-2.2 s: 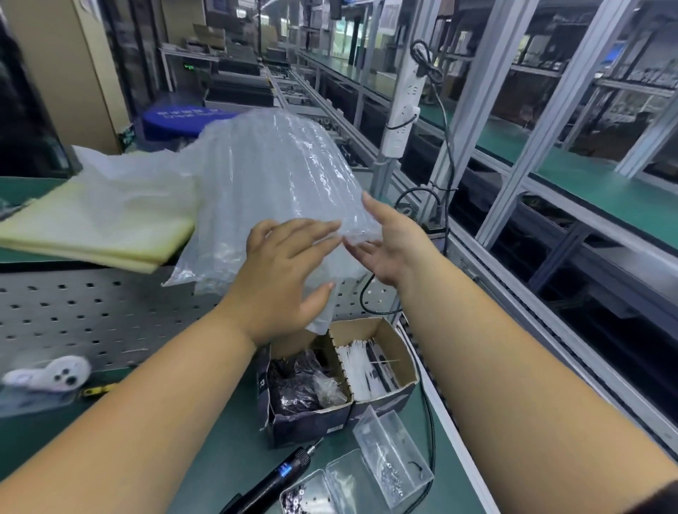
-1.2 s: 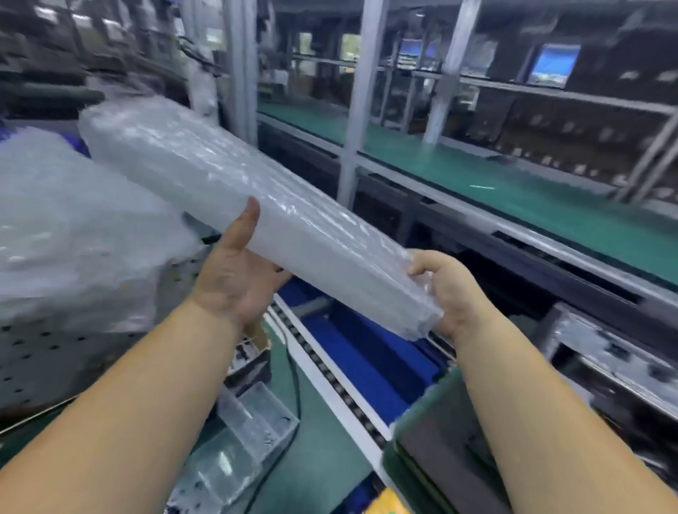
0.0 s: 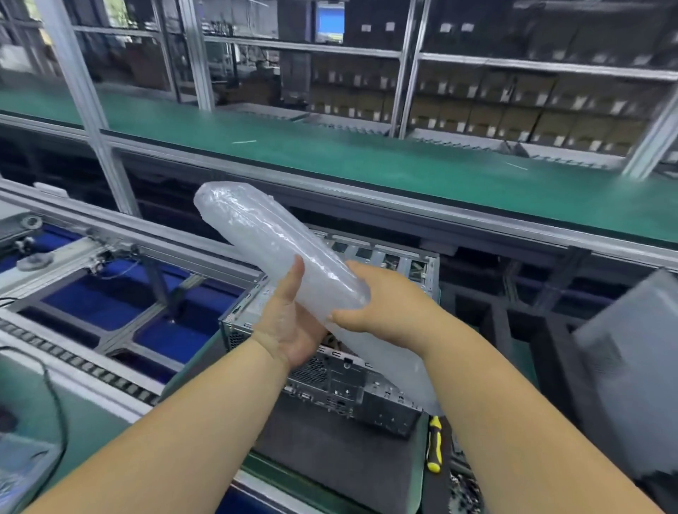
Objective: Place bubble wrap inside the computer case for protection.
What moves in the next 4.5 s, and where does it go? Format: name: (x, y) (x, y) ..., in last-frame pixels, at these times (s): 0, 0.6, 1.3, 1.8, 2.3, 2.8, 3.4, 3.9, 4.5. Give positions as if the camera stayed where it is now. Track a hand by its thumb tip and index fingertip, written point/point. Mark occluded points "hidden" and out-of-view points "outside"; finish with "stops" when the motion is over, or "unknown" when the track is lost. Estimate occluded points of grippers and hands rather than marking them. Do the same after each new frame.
clear bubble wrap sheet: (318, 281) (364, 306) (344, 305) (344, 299) (344, 297) (347, 298) (362, 304) (348, 312) (345, 328)
left hand: (302, 255)/(340, 263) (295, 270)/(290, 254) (300, 281)/(298, 272) (323, 284)/(314, 272) (323, 281)/(306, 264) (341, 325)/(365, 275) (335, 300)/(357, 285) (330, 290)/(356, 280) (344, 312)/(357, 288)
right hand: (328, 314)/(330, 270) (387, 323)/(373, 282) (359, 315)/(353, 300) (353, 303)/(346, 275) (358, 306)/(351, 280) (352, 303)/(358, 280) (379, 328)/(377, 296) (358, 339)/(375, 313) (351, 295)/(354, 283)

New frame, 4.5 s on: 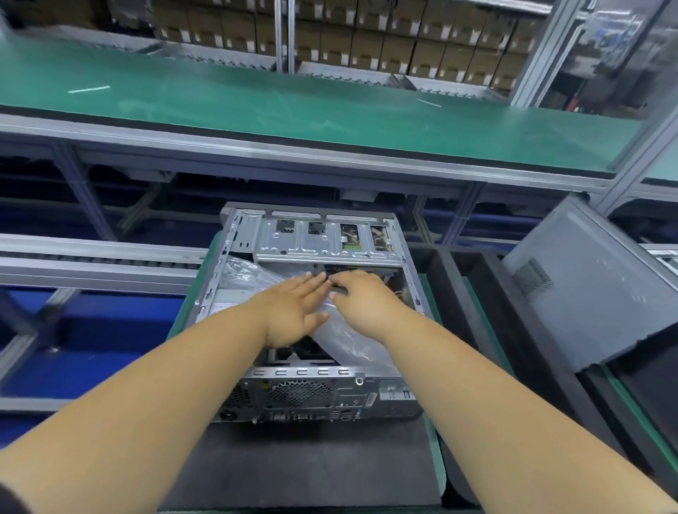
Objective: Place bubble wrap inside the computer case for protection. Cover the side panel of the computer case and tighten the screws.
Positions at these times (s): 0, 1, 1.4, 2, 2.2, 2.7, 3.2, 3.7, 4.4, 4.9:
clear bubble wrap sheet: (334, 332) (301, 326) (308, 324) (301, 317) (303, 318) (308, 326) (304, 308) stops
gray vented side panel: (593, 281) (593, 281) (593, 281) (593, 281) (593, 281) (593, 281) (593, 281) (593, 281) (603, 283) (607, 281)
left hand: (327, 312)/(330, 278) (291, 303)/(266, 293) (283, 305)/(262, 304) (284, 302)/(275, 283) (283, 299)/(274, 285) (293, 297)/(295, 291) (406, 289)/(412, 289) (493, 288)/(506, 292) (567, 289)/(582, 287) (644, 275)/(628, 281)
right hand: (332, 290)/(327, 273) (294, 303)/(275, 272) (279, 276)/(279, 284) (301, 280)/(310, 277) (304, 275)/(315, 274) (308, 302)/(313, 271) (485, 279)/(473, 278) (585, 301)/(570, 297) outside (658, 302)/(647, 298)

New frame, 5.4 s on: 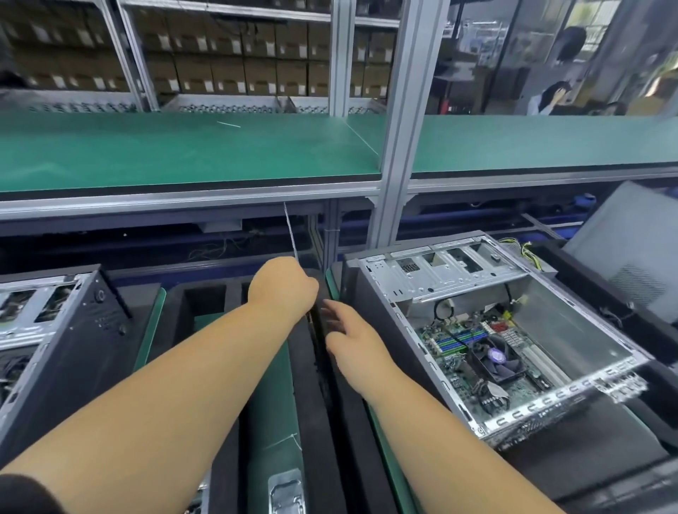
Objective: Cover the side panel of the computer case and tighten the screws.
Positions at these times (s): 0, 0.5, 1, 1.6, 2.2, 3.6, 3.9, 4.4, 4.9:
gray vented side panel: (299, 270) (265, 292) (132, 296) outside outside outside outside outside outside
left hand: (302, 279)/(298, 286) (216, 242)/(205, 256) outside outside outside outside outside outside outside
right hand: (332, 341)/(319, 301) (327, 312)/(324, 305) (243, 315)/(265, 323) (27, 362)/(38, 385) outside/(26, 373) (39, 371)/(68, 373) (30, 366)/(76, 367) outside/(0, 437) outside

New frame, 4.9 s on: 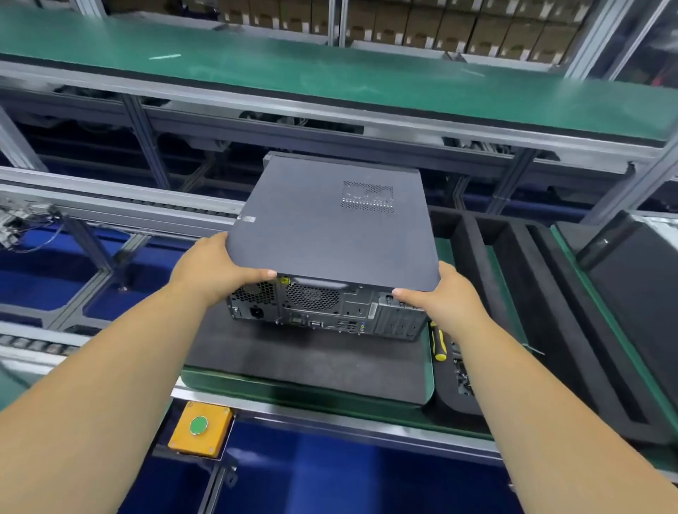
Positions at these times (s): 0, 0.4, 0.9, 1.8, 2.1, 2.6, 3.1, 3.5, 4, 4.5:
yellow and black screwdriver: (438, 337) (438, 337) (438, 337) (508, 326) (534, 348) (492, 351) (495, 352) (522, 342) (542, 331) (561, 323)
small metal screw: hidden hidden hidden hidden hidden hidden hidden (464, 348) (491, 336) (510, 322)
left hand: (275, 271)/(244, 246) (274, 270)/(228, 238) (277, 273)/(239, 228) (411, 295)/(408, 255) (474, 312)/(484, 280) (463, 334)/(480, 313) (457, 340)/(467, 319) (458, 345)/(463, 333) (474, 338)/(485, 337) (477, 332)/(489, 339)
right hand: (394, 289)/(419, 264) (394, 289)/(414, 267) (455, 288)/(446, 296) (530, 319)/(525, 328) (555, 333)/(547, 344) (505, 340)/(499, 345) (507, 341)/(502, 347) (547, 329)/(539, 339) (582, 318)/(565, 324) (617, 314)/(594, 318)

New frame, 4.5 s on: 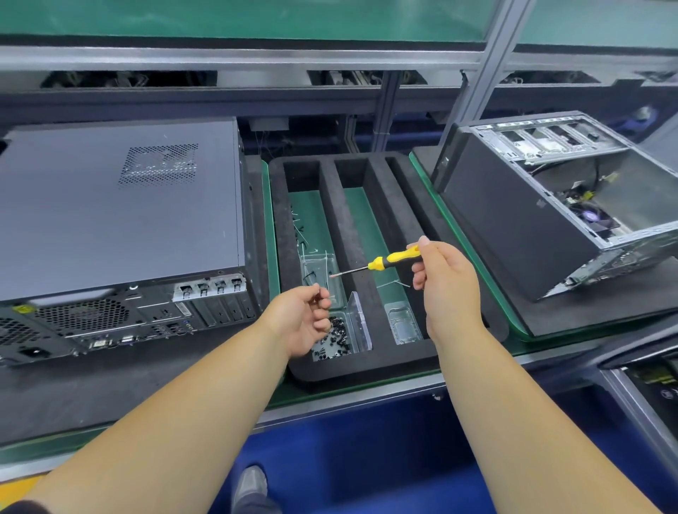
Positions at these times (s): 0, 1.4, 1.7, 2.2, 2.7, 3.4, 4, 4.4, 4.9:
yellow and black screwdriver: (383, 262) (287, 292) (183, 292) (91, 363) (187, 359) (206, 347) (204, 345) (202, 343) (209, 342)
small metal screw: (332, 276) (227, 293) (143, 293) (81, 302) (186, 284) (207, 288) (208, 282) (205, 281) (211, 279)
left hand: (319, 291)/(326, 297) (231, 276)/(232, 309) (160, 273)/(152, 314) (103, 270)/(96, 313) (156, 282)/(161, 285) (217, 281)/(224, 244) (224, 275)/(223, 247) stops
right hand: (425, 239)/(408, 248) (365, 253)/(342, 267) (279, 251)/(255, 263) (153, 351)/(179, 344) (221, 353)/(211, 371) (235, 344)/(218, 353) (240, 345)/(211, 357) (231, 334)/(206, 355) (235, 322)/(214, 353)

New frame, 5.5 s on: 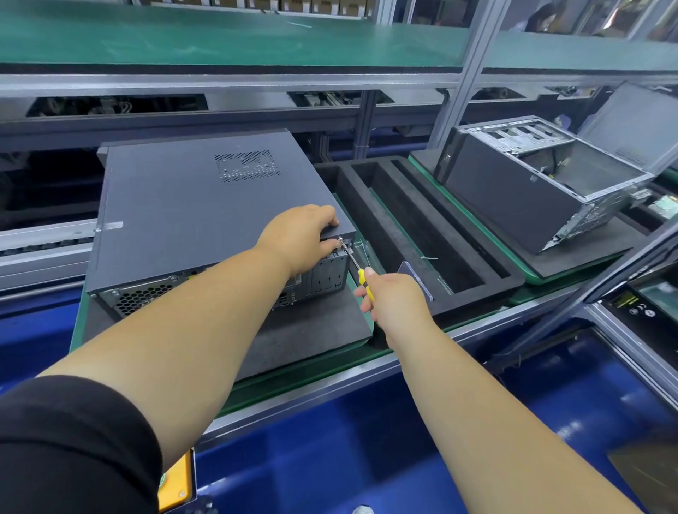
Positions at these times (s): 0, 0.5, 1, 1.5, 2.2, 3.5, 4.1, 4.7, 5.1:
right hand: (367, 267)/(355, 294) (364, 262)/(356, 293) (369, 260)/(358, 290) (365, 264)/(358, 292) (361, 261)/(355, 290) (360, 271)/(364, 290) (361, 271)/(362, 292) (371, 263)/(366, 289) (366, 264)/(378, 295)

